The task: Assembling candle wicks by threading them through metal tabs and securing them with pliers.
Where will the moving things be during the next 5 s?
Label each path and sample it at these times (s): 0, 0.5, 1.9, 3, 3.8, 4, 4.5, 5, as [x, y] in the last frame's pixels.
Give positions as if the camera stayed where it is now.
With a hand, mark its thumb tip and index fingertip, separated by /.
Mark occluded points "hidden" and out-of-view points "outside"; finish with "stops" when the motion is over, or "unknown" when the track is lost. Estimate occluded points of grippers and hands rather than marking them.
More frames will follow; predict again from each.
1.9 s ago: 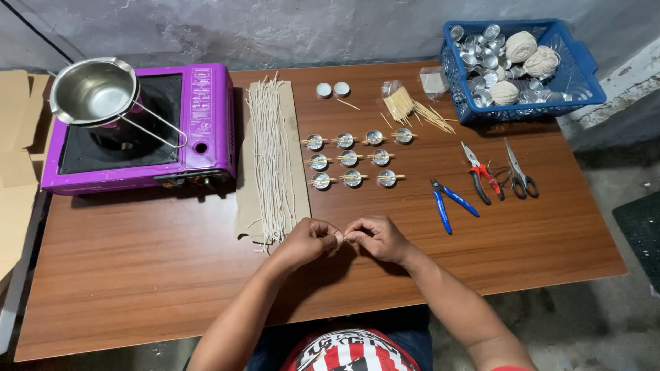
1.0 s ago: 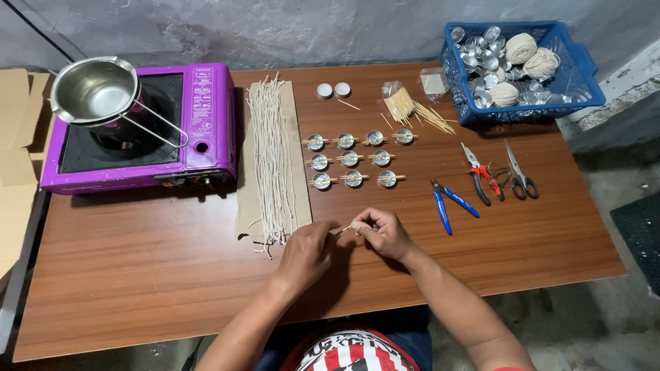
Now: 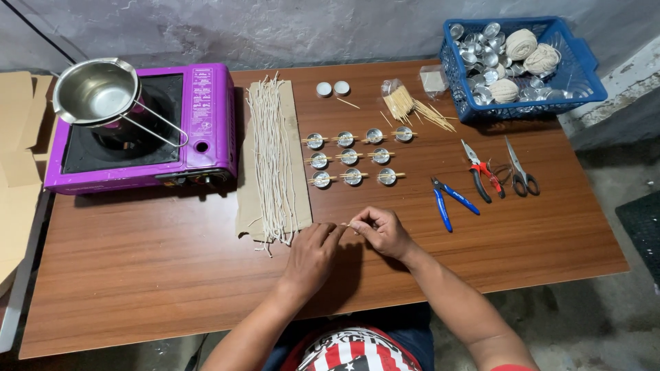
pair of toothpicks bound together: [349, 226] [348, 227] [343, 236] stops
left hand: [338, 237]/[342, 229] [341, 237]/[342, 228] [339, 249]/[341, 242] [342, 246]/[345, 242] [334, 247]/[333, 243] [336, 248]/[335, 244] [344, 243]/[343, 238] [347, 246]/[344, 239]

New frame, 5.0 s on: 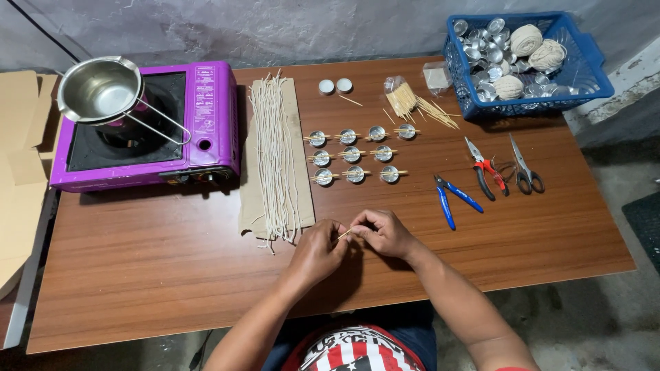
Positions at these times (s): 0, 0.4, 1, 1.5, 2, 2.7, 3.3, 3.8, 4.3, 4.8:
left hand: [350, 243]/[346, 237] [346, 242]/[342, 235] [343, 239]/[339, 234] [343, 237]/[345, 239] [338, 233]/[341, 228] [341, 237]/[345, 232] [342, 239]/[343, 237] [345, 238]/[343, 233] [336, 235]/[340, 232] [341, 232]/[340, 235]

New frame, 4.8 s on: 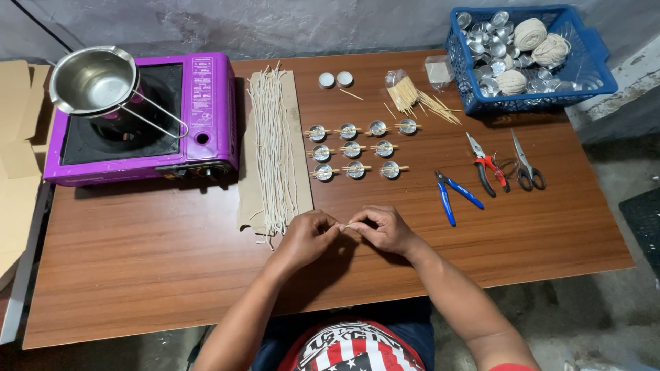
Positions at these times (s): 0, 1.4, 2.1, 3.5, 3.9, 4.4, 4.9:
red and black needle-nose pliers: [485, 160] [482, 158] [497, 149] [357, 217] stops
pair of toothpicks bound together: [345, 226] [346, 207] [349, 208] [335, 202] stops
left hand: [341, 228]/[340, 231] [338, 215]/[339, 211] [340, 216]/[341, 210] [326, 208]/[328, 204] stops
right hand: [351, 225]/[349, 225] [476, 172]/[483, 173] [502, 155]/[497, 162] [357, 238]/[370, 231] [359, 234]/[370, 229] stops

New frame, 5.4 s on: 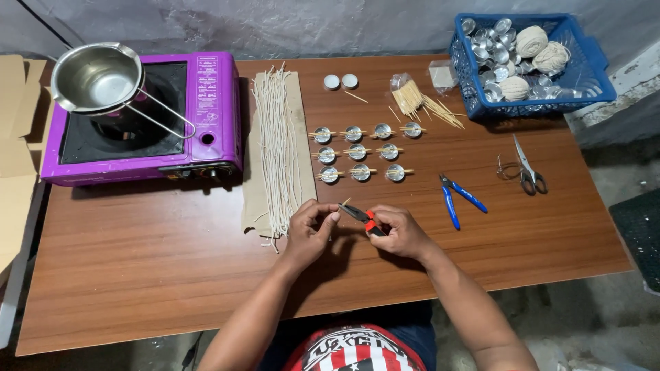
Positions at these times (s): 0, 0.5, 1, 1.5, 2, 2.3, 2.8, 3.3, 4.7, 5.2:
red and black needle-nose pliers: [370, 221] [370, 224] [371, 227] [370, 225] [372, 225] [378, 234] [380, 238] [379, 241] [377, 243] [380, 230]
pair of toothpicks bound together: [343, 204] [342, 207] [344, 211] [343, 211] [344, 215] [349, 230] [351, 239] [350, 242] [350, 238] [355, 223]
left hand: [338, 214]/[338, 207] [337, 213]/[338, 210] [340, 218]/[341, 215] [339, 218]/[339, 213] [340, 221]/[340, 216] [343, 235]/[344, 235] [349, 247]/[350, 246] [346, 249]/[348, 246] [345, 247]/[346, 244] [349, 229]/[348, 225]
right hand: [371, 234]/[381, 233] [369, 236]/[382, 237] [370, 239]/[382, 240] [367, 237]/[378, 237] [367, 242]/[377, 238] [375, 246]/[385, 243] [379, 247]/[388, 246] [379, 249]/[388, 248] [377, 253]/[381, 253] [374, 246]/[384, 242]

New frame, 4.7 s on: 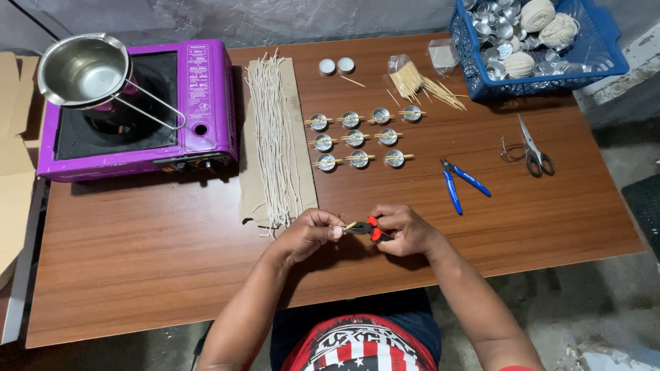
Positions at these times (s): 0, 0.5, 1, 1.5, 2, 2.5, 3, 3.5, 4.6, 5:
red and black needle-nose pliers: [374, 229] [377, 216] [377, 216] [376, 223] [375, 229] [469, 134] stops
pair of toothpicks bound together: [349, 226] [352, 210] [351, 207] [352, 218] [353, 226] [336, 197] [331, 191] [345, 195] [340, 200] [350, 189]
left hand: [343, 235]/[344, 232] [346, 217]/[346, 212] [344, 213]/[345, 208] [348, 227]/[348, 224] [347, 236]/[349, 231] [335, 207]/[334, 200] [327, 204]/[325, 188] [331, 205]/[333, 189] [325, 204]/[328, 193] [270, 195]/[276, 188]
right hand: [376, 240]/[380, 239] [373, 232]/[383, 228] [376, 230]/[384, 229] [374, 235]/[384, 232] [374, 241]/[382, 238] [459, 145]/[475, 151] [461, 151]/[476, 154] [375, 177]/[368, 173] [353, 198]/[351, 195] [361, 189]/[359, 187]

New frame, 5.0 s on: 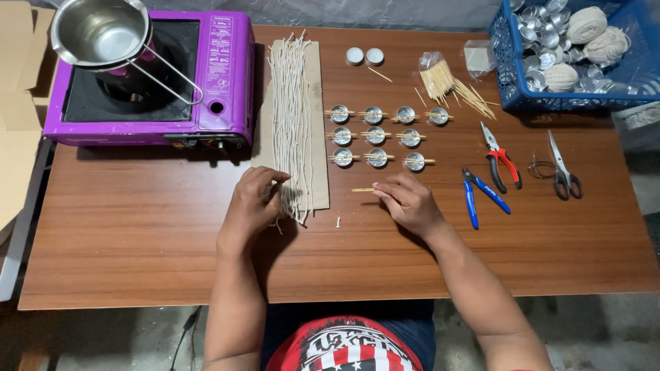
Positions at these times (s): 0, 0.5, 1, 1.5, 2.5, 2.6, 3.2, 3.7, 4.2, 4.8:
pair of toothpicks bound together: [364, 190] [366, 189] [366, 191] [359, 198] [359, 203] [359, 203] [360, 208] [363, 219] stops
short white wick piece: [338, 222] [338, 222] [344, 217] [345, 199] [346, 203] [346, 204] [347, 209] [353, 221] [356, 228] [358, 230]
left hand: [280, 186]/[287, 179] [334, 226]/[338, 222] [337, 216]/[337, 215] [341, 200]/[333, 191] [348, 205]/[336, 199] [347, 206]/[337, 199] [347, 210]/[336, 199] [350, 220]/[335, 209] [351, 228]/[330, 214] [353, 228]/[331, 214]
right hand: [375, 191]/[374, 189] [376, 191]/[375, 189] [375, 193]/[375, 190] [371, 200]/[367, 197] [370, 203]/[366, 200] [370, 203]/[365, 200] [370, 212]/[367, 207] [373, 224]/[371, 219] stops

